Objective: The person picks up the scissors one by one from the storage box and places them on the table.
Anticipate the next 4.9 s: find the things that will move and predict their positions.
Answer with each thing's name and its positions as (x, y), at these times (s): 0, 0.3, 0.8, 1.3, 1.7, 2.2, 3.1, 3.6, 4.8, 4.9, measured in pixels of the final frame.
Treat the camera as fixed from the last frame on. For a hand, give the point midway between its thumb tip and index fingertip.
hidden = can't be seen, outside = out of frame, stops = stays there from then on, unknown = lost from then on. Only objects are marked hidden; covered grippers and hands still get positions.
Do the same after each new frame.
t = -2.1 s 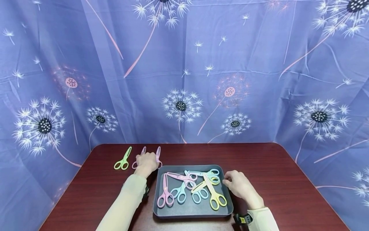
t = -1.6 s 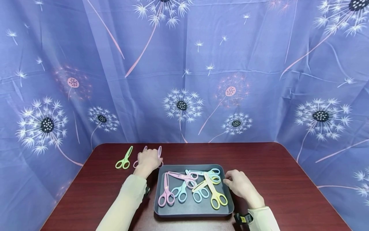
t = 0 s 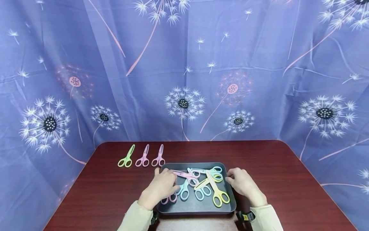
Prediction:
light blue plastic scissors: (184, 187) (184, 187) (186, 186) (184, 185) (183, 187) (180, 189) (178, 171) (176, 164) (172, 147) (174, 148)
left hand: (178, 188) (181, 191) (185, 191) (181, 191) (179, 191) (173, 194) (173, 180) (172, 173) (172, 152) (174, 152)

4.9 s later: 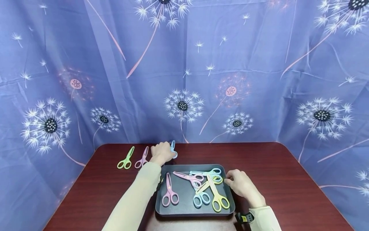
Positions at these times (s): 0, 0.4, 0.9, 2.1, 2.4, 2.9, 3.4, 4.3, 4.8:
light blue plastic scissors: (173, 150) (175, 154) (174, 155) stops
left hand: (173, 154) (176, 158) (176, 160) (174, 157) (175, 155) (178, 157) (180, 172) (175, 194) (174, 197)

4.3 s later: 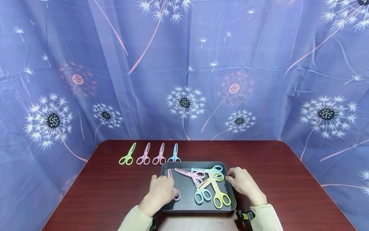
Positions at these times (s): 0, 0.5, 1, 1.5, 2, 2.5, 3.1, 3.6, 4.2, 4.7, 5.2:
pink plastic scissors: (172, 185) (174, 186) (176, 190) (181, 194) (181, 192) (178, 190) (176, 181) (180, 164) (182, 152) (184, 151) (187, 151)
left hand: (176, 191) (176, 194) (173, 198) (173, 197) (172, 199) (170, 198) (168, 188) (173, 172) (177, 160) (183, 155) (187, 153)

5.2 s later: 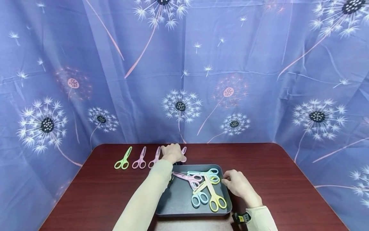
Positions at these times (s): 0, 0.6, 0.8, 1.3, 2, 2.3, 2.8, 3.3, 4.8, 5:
left hand: (183, 156) (187, 157) (186, 157) (188, 157) (190, 158) (190, 158) (189, 158) (189, 159) (179, 162) (174, 167)

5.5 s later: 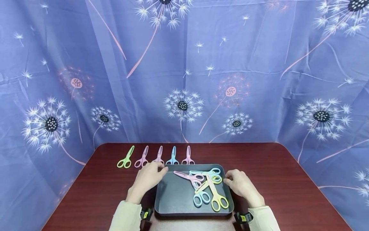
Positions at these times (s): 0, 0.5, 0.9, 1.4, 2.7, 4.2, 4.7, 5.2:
left hand: (169, 170) (163, 175) (161, 182) (161, 185) stops
right hand: (226, 181) (226, 181) (226, 181) (226, 181) (224, 172) (200, 182) (199, 185) (203, 187)

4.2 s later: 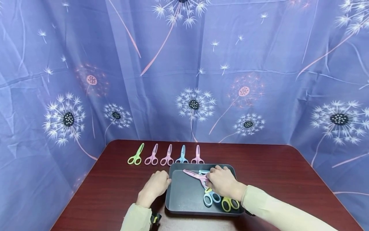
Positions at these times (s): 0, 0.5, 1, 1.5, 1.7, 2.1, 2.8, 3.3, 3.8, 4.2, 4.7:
pink plastic scissors: (200, 177) (200, 179) (203, 181) (211, 172) (215, 162) (217, 156) (216, 153) (213, 154) stops
right hand: (210, 182) (209, 185) (214, 187) (223, 177) (226, 169) (225, 161) (220, 155) (216, 157) stops

